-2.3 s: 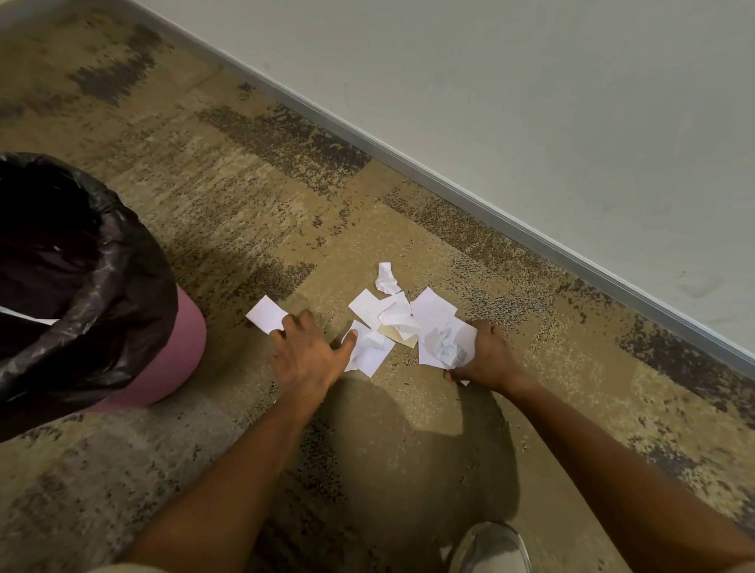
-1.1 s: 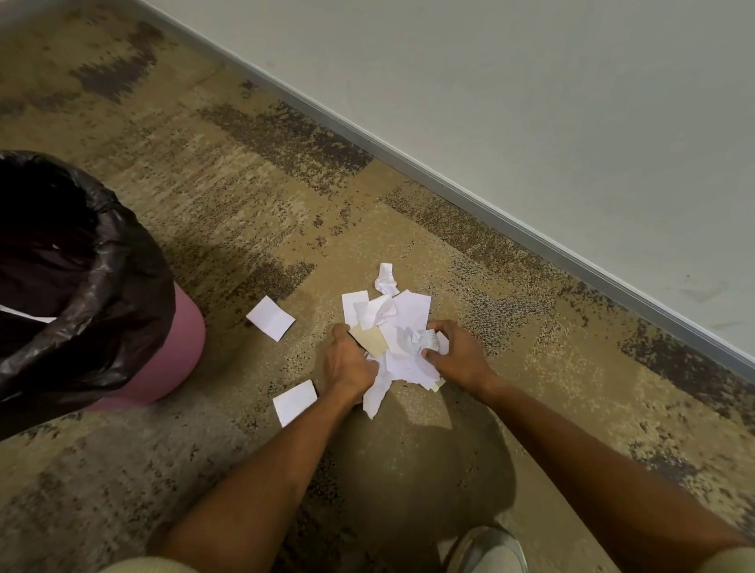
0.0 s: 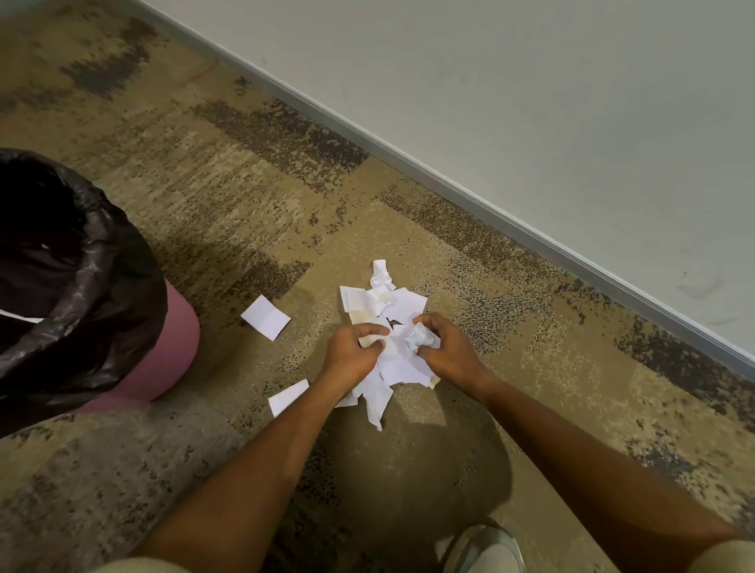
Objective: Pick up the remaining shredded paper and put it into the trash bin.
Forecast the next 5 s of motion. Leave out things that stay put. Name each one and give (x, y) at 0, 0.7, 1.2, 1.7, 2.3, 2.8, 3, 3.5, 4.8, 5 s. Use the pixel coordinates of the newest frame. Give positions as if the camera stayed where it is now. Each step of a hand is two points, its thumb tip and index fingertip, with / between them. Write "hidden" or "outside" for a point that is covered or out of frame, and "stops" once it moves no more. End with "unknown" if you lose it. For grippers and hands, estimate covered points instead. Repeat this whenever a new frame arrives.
bunch of white and beige paper scraps: (392, 351) (388, 341) (374, 292) (280, 163) outside outside outside outside (63, 308) (63, 308)
left hand: (385, 339)/(389, 330) (373, 334)/(373, 282) (354, 280)/(319, 209) (235, 131)/(169, 43) outside outside outside outside (280, 231)/(276, 210) (284, 277)/(278, 260)
right hand: (419, 349)/(413, 325) (402, 355)/(412, 331) (400, 303)/(406, 300) (314, 177)/(321, 171) outside (8, 241)/outside (58, 259)/(2, 200) (45, 247)/(47, 227) (367, 267)/(362, 248) (390, 303)/(385, 283)

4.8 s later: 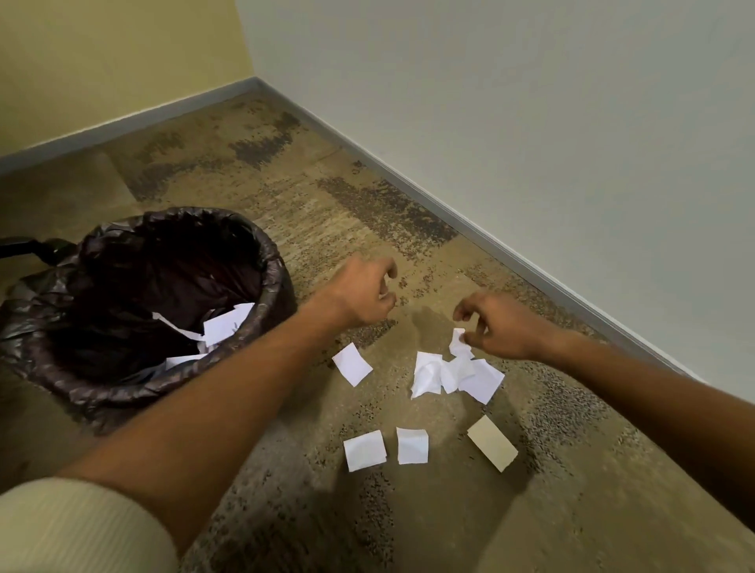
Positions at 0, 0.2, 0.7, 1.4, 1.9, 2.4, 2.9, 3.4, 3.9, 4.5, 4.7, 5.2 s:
bunch of white and beige paper scraps: (439, 390) (439, 390) (441, 392) (434, 414) (441, 416) (446, 416) (441, 401) (439, 391) (438, 391) (444, 395) stops
left hand: (393, 293)/(391, 275) (381, 331)/(377, 315) (379, 397)/(368, 377) (355, 463)/(386, 399) (404, 433)/(405, 382) (418, 450)/(419, 352) (421, 458)/(411, 355) (424, 426)/(413, 368) (448, 432)/(406, 360) (450, 431)/(415, 370) (447, 436)/(412, 356) (434, 420)/(423, 343)
right hand: (460, 336)/(457, 318) (472, 373)/(468, 353) (463, 387)/(448, 340) (457, 408)/(451, 369) (473, 418)/(472, 390) (492, 510)/(474, 391) (469, 465)/(468, 380) (462, 457)/(460, 369) (435, 399)/(418, 333) (451, 376)/(444, 369) (451, 382)/(451, 375) (470, 440)/(469, 364)

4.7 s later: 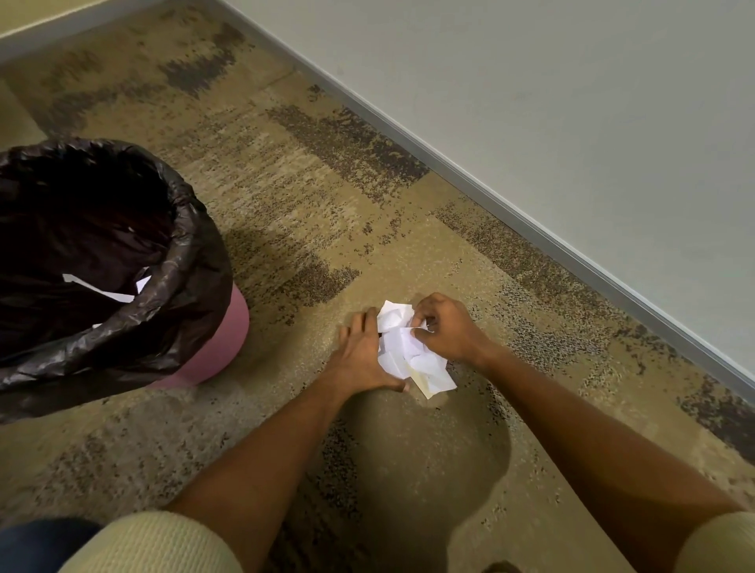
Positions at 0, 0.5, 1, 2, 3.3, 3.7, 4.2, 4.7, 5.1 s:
bunch of white and beige paper scraps: (410, 348) (415, 345) (414, 343) (415, 341) (405, 274) (371, 196) (209, 79) (109, 174) (127, 203)
left hand: (411, 389)/(376, 309) (398, 374)/(387, 295) (388, 356)/(388, 310) (399, 359)/(403, 326) (365, 268)/(359, 259) (315, 190)/(312, 177) (100, 80)/(95, 64) outside (3, 203)/outside
right hand: (417, 333)/(416, 327) (435, 392)/(436, 314) (430, 386)/(436, 319) (427, 361)/(434, 325) (418, 300)/(420, 266) (374, 235)/(368, 203) (211, 118)/(214, 88) (117, 222)/(109, 196) (125, 232)/(160, 166)

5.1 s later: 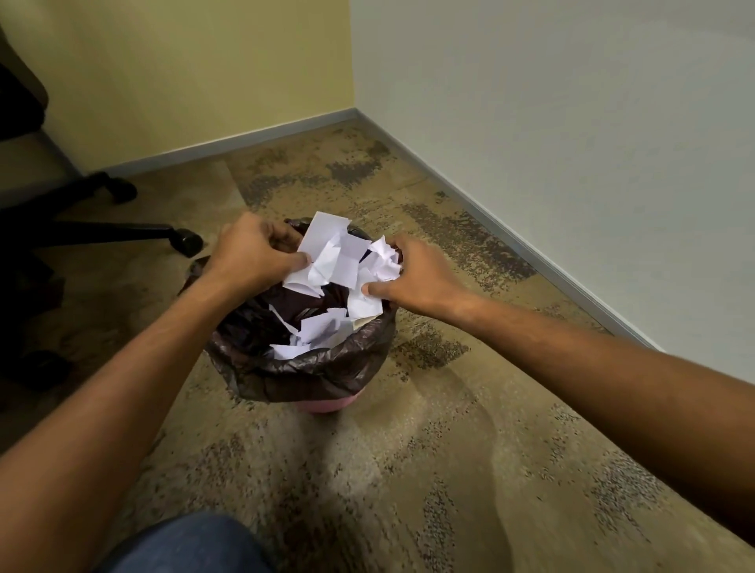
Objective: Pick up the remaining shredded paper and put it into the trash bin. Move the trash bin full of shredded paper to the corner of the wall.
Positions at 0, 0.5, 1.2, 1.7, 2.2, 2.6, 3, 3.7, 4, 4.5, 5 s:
pink trash bin with black liner: (301, 313) (301, 313) (301, 313) (301, 313) (302, 307) (300, 298) (308, 223) hidden hidden hidden hidden
bunch of white and beige paper scraps: (342, 265) (314, 275) (372, 253) stops
left hand: (309, 257)/(306, 246) (308, 254)/(306, 249) (348, 273)/(345, 270) (303, 256)/(293, 253) (209, 278)/(204, 282) (195, 273)/(204, 286) (142, 174)/(166, 187) unknown
right hand: (363, 287)/(385, 247) (375, 287)/(380, 276) (381, 293)/(378, 284) (394, 277)/(396, 261) (394, 280)/(395, 267) (377, 287)/(393, 264) (414, 166)/(445, 165) unknown

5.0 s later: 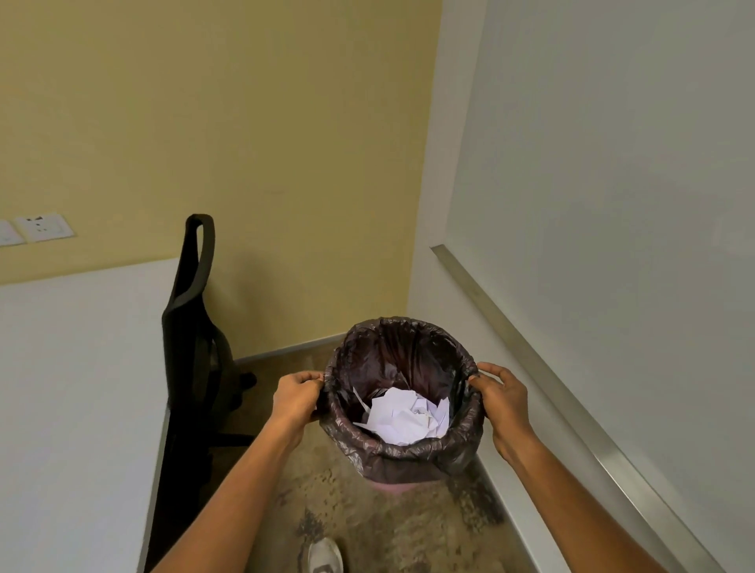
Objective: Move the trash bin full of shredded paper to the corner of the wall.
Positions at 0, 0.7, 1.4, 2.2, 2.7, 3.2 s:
pink trash bin with black liner: (401, 399) (372, 275) (380, 258) (390, 298) (394, 309) (394, 309)
left hand: (320, 385)/(334, 385) (317, 268)/(328, 268) (344, 248)/(351, 253) (364, 298)/(369, 298) (371, 311)/(375, 309) (375, 307)/(375, 308)
right hand: (473, 382)/(476, 369) (421, 265)/(425, 260) (412, 251)/(415, 249) (411, 291)/(409, 292) (415, 302)/(412, 301) (410, 301)/(409, 307)

